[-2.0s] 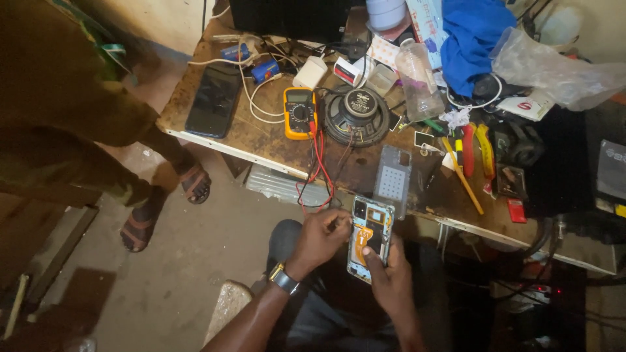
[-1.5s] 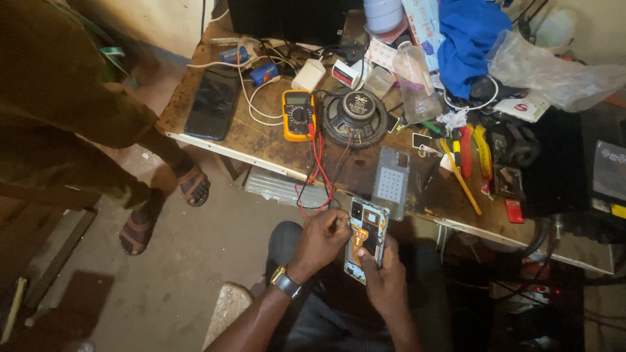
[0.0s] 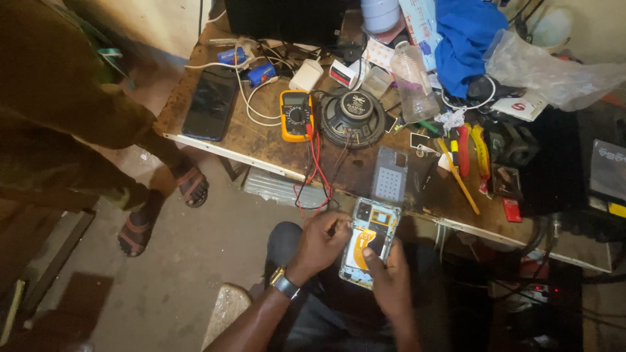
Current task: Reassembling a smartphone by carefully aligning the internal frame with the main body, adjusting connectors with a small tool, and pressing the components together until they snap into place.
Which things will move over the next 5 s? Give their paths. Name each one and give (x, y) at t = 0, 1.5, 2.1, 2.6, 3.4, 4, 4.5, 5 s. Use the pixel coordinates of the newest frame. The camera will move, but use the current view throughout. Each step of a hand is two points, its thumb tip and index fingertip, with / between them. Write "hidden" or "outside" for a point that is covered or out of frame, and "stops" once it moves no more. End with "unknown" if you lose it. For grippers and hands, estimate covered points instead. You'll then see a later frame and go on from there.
left hand: (346, 224)/(344, 232) (339, 232)/(335, 235) (327, 219)/(327, 220) (341, 225)/(353, 229) (349, 230)/(353, 227) (348, 226)/(350, 232) (345, 230)/(343, 232) (348, 224)/(353, 227)

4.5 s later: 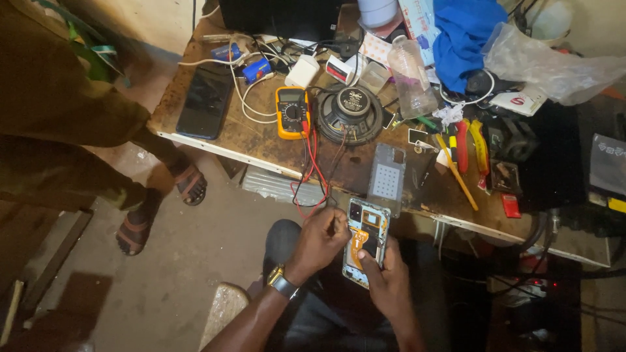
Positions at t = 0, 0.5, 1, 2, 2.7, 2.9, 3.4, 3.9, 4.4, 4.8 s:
left hand: (343, 228)/(341, 230) (345, 222)/(350, 225) (345, 227)/(346, 230) (337, 229)/(329, 234) (354, 222)/(351, 232) (346, 226)/(351, 229) (346, 224)/(340, 237) (350, 223)/(354, 229) (345, 229)/(337, 237) (341, 229)/(330, 237)

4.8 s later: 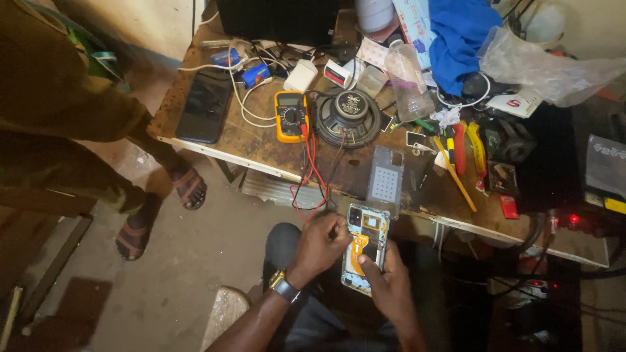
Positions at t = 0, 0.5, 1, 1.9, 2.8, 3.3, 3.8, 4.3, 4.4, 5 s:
opened smartphone with orange flex cable: (365, 250) (371, 246) (370, 247) (362, 249) (377, 247) (367, 248) (362, 249) (357, 250) (357, 249) (362, 252)
left hand: (341, 232)/(329, 239) (346, 228)/(352, 226) (346, 228)/(341, 239) (338, 232)/(332, 237) (338, 233)/(338, 238) (354, 225)/(338, 237) (342, 230)/(335, 235) (337, 232)/(329, 235) (336, 232)/(330, 235) (341, 221)/(352, 229)
right hand: (362, 257)/(366, 242) (368, 253)/(373, 238) (367, 255)/(372, 238) (359, 257)/(364, 240) (376, 254)/(381, 236) (364, 257)/(369, 241) (361, 258)/(364, 242) (357, 258)/(362, 241) (356, 258)/(361, 241) (362, 258)/(363, 241)

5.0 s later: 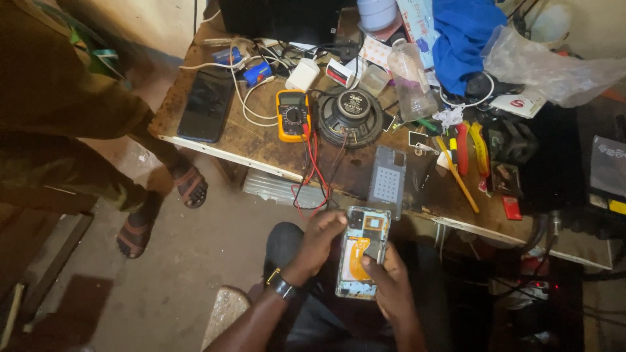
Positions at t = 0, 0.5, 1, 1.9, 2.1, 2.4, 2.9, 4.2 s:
opened smartphone with orange flex cable: (363, 252) (353, 254) (349, 257) (344, 257) (344, 257) (343, 257) (342, 257) (348, 259)
left hand: (342, 221)/(353, 229) (330, 213)/(385, 242) (336, 219)/(372, 241) (338, 223)/(371, 241) (339, 227)/(367, 239) (337, 225)/(365, 234) (341, 227)/(367, 235) (336, 219)/(379, 227)
right hand: (363, 258)/(364, 241) (358, 263)/(356, 247) (371, 237)/(369, 224) (363, 225)/(356, 212) (358, 223)/(355, 212) (357, 222)/(357, 214) (356, 225)/(358, 215) (388, 218)/(389, 217)

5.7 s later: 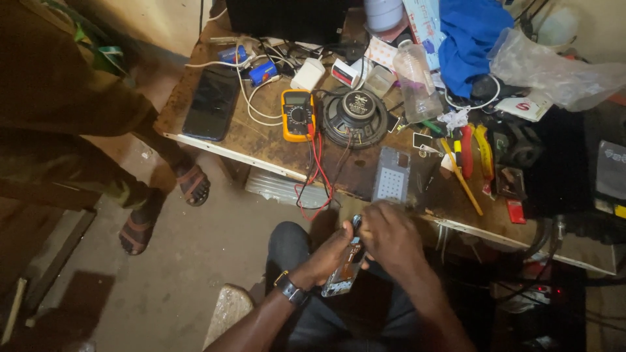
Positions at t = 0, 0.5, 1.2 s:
left hand: (347, 225)/(373, 230) (344, 225)/(371, 232) (347, 221)/(377, 243)

